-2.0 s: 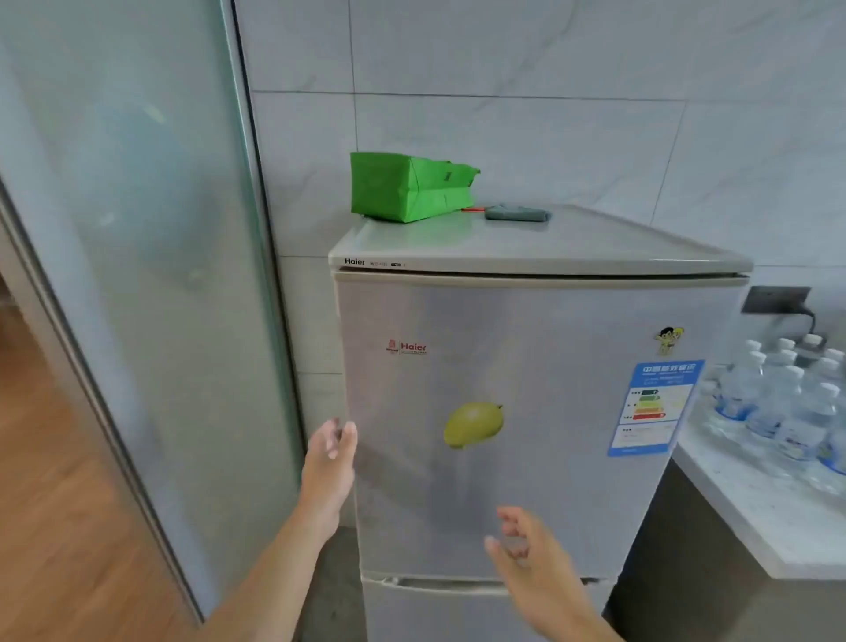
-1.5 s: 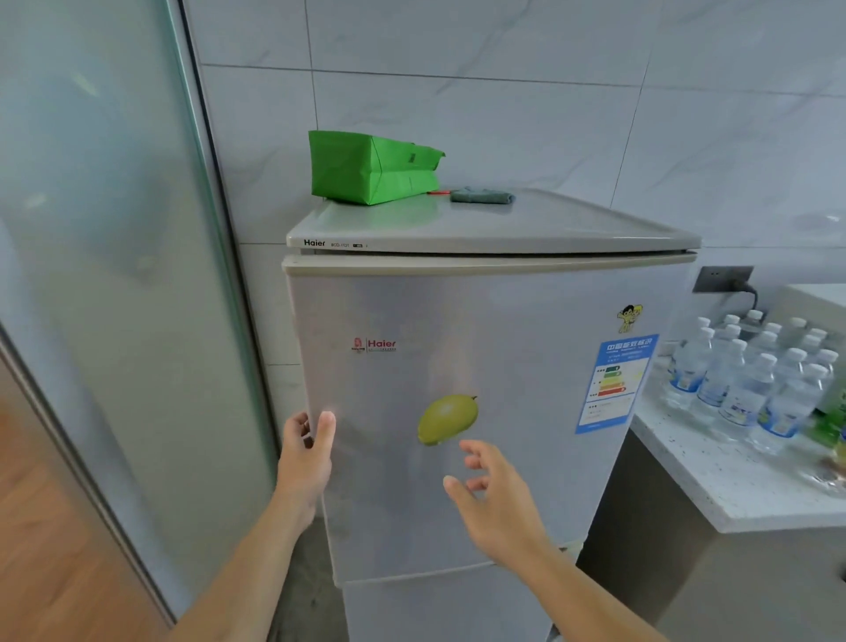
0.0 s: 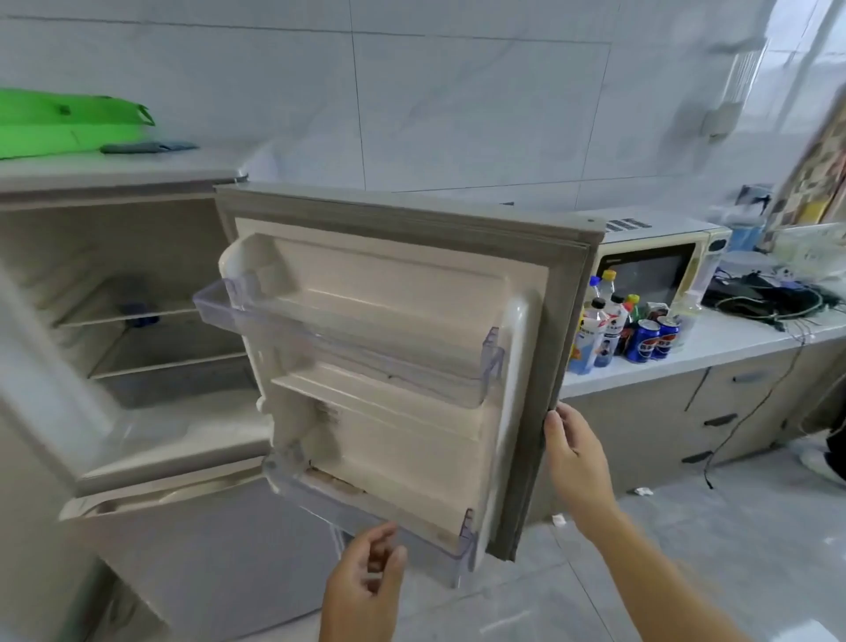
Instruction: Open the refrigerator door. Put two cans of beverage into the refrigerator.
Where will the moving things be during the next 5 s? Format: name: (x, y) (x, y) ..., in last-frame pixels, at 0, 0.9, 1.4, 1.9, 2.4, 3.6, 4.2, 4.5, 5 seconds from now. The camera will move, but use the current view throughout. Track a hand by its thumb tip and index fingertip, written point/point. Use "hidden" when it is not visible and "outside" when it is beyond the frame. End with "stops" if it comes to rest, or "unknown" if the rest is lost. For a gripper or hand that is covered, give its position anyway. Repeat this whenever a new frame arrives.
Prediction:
silver upper refrigerator door: (394, 377) (397, 326) (410, 354) stops
blue Pepsi can: (642, 340) (642, 340) (642, 340) (642, 340) (642, 340) (656, 355) (688, 482) outside outside
blue Pepsi can: (664, 336) (664, 336) (664, 336) (664, 336) (664, 336) (688, 339) (694, 414) (677, 512) outside
left hand: (399, 555)/(397, 534) (501, 448)/(497, 432) (543, 448)/(546, 432) (622, 432)/(623, 416) (693, 358)/(665, 331) (668, 361)/(653, 338) (687, 473)/(677, 468) outside/(674, 615) outside
right hand: (549, 414)/(533, 406) (535, 312)/(523, 318) (579, 371)/(575, 374) (661, 420)/(658, 418) (706, 358)/(709, 343) (683, 351)/(679, 331) (691, 403)/(661, 417) (647, 489)/(640, 523) (540, 626)/outside

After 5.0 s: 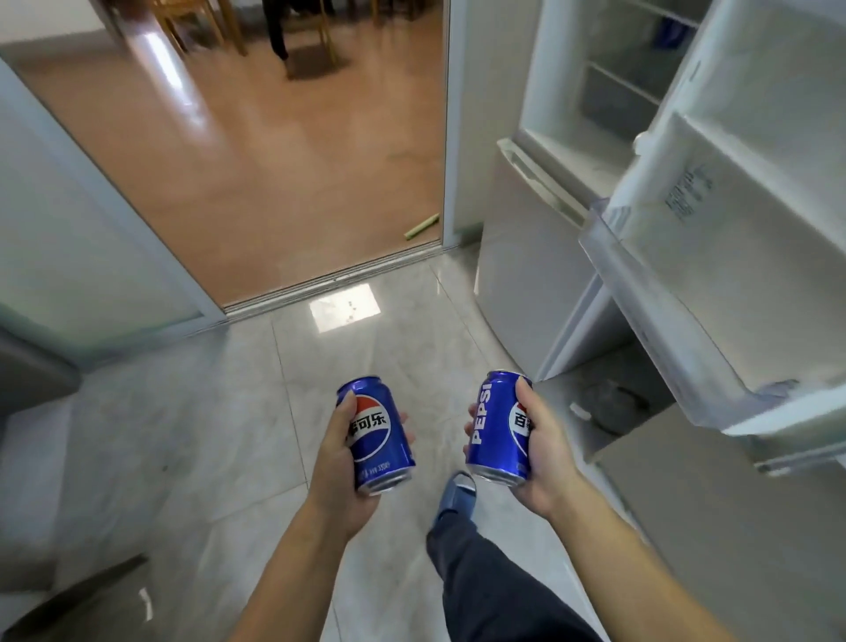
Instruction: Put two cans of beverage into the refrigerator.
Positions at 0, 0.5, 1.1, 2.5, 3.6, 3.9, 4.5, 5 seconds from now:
blue Pepsi can: (374, 434) (387, 227) (442, 114) (561, 48) (603, 43) (624, 54) (631, 33) (630, 34)
blue Pepsi can: (502, 428) (476, 240) (503, 148) (649, 44) (664, 37) stops
left hand: (364, 403)/(390, 403) (381, 191)/(399, 213) (445, 84)/(454, 108) (570, 37)/(568, 28) (600, 28)/(606, 15) (556, 48)/(563, 47) (509, 62)/(519, 64) (500, 90)/(501, 92)
right hand: (507, 391)/(471, 406) (477, 198)/(460, 227) (497, 106)/(500, 137) (630, 31)/(646, 35) (578, 55)/(609, 34) (596, 59)/(627, 43) (609, 42)/(632, 31) (588, 71)/(589, 59)

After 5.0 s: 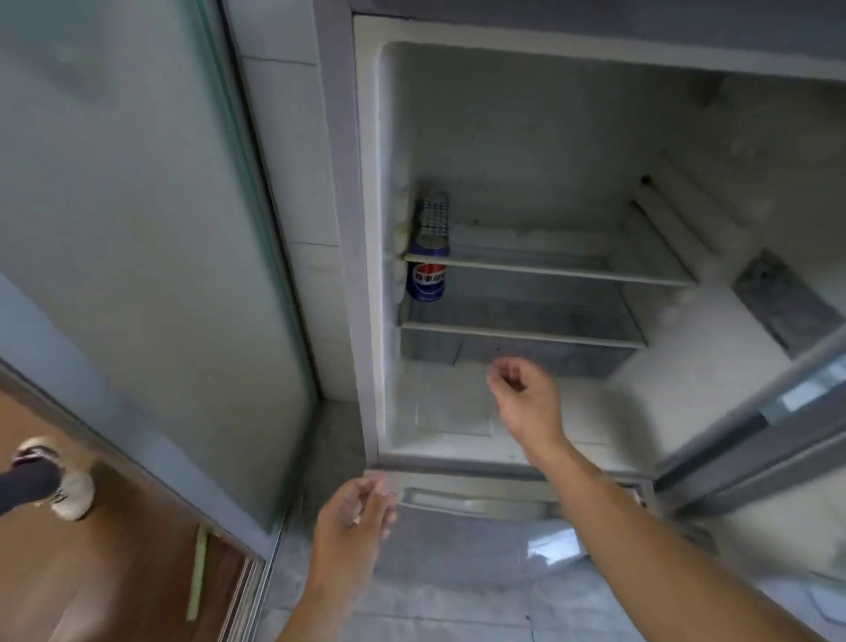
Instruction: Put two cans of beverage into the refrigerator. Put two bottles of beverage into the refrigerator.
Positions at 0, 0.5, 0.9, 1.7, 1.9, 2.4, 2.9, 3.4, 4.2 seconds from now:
left hand: (385, 492)/(393, 498) (575, 604)/(584, 612) outside outside outside outside outside outside outside
right hand: (490, 375)/(490, 368) outside/(748, 632) outside outside outside outside outside outside outside

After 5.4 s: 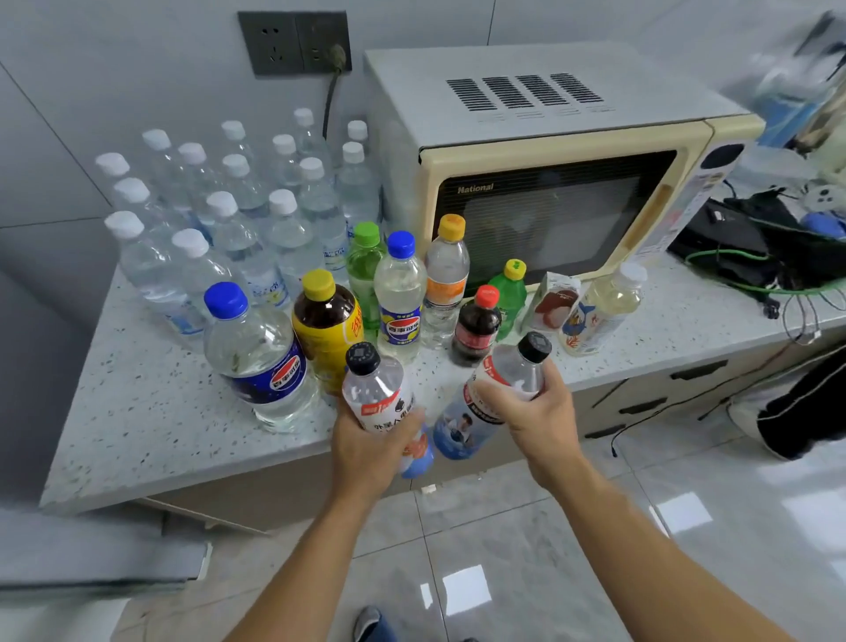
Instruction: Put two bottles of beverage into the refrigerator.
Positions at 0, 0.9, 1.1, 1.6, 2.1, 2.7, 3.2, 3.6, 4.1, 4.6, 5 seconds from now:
black-capped bottle with grapefruit label: (386, 410) outside outside hidden outside outside outside outside outside outside outside
black-capped bottle with athlete label: (489, 397) outside outside outside outside outside outside outside outside outside outside
left hand: (421, 415)/(389, 386) outside outside unknown
right hand: (479, 383)/(498, 357) outside outside unknown

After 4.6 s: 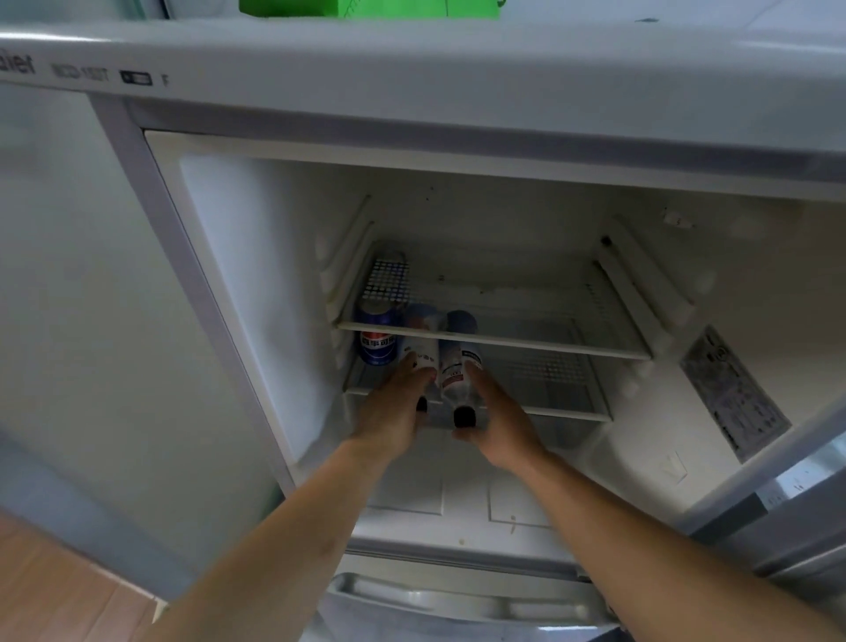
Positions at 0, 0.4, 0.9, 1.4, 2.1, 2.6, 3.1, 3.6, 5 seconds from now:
black-capped bottle with grapefruit label: (420, 355) (414, 346) (419, 326) stops
black-capped bottle with athlete label: (460, 367) (455, 342) (457, 325) stops
left hand: (430, 404)/(435, 372) (413, 416)/(417, 380) (427, 407)/(424, 372) (429, 498)/(432, 481) outside outside outside outside outside
right hand: (453, 432)/(460, 362) (461, 394)/(448, 379) (462, 392)/(456, 355) (483, 485)/(483, 471) outside unknown

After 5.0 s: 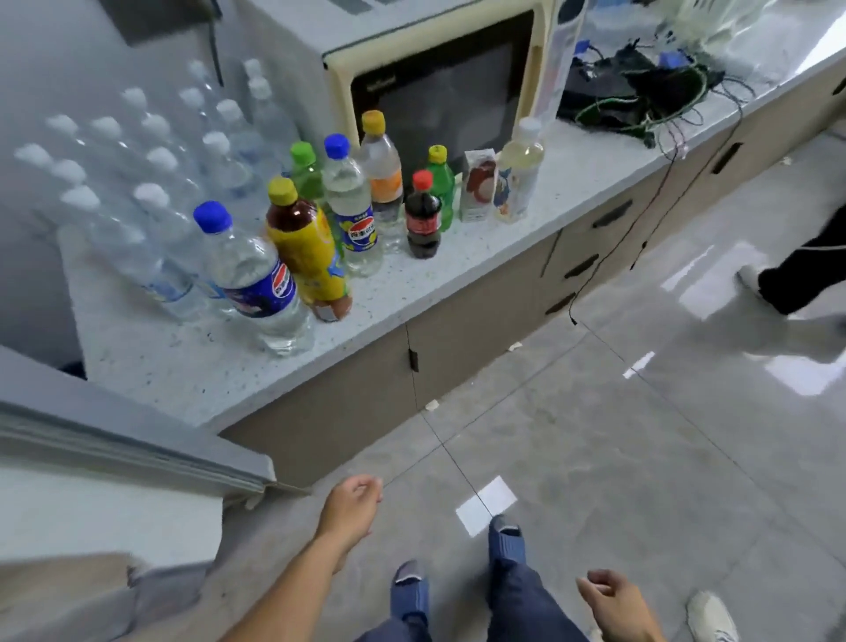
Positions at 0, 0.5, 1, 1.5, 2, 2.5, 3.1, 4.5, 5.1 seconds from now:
large clear Pepsi bottle with blue cap: (256, 281) (256, 281) (253, 278) (264, 307) (347, 492) outside outside outside outside
iced tea bottle with yellow label and cap: (308, 252) (308, 252) (307, 246) (356, 271) (435, 399) (364, 616) outside outside outside
left hand: (375, 482)/(382, 490) (313, 361)/(262, 356) (287, 259)/(199, 244) (307, 300)/(241, 287) (378, 472)/(335, 472) outside outside outside outside
right hand: (576, 594)/(586, 596) (414, 336)/(421, 314) (289, 270)/(295, 205) (340, 295)/(352, 237) (426, 424)/(423, 368) outside/(327, 609) outside outside outside

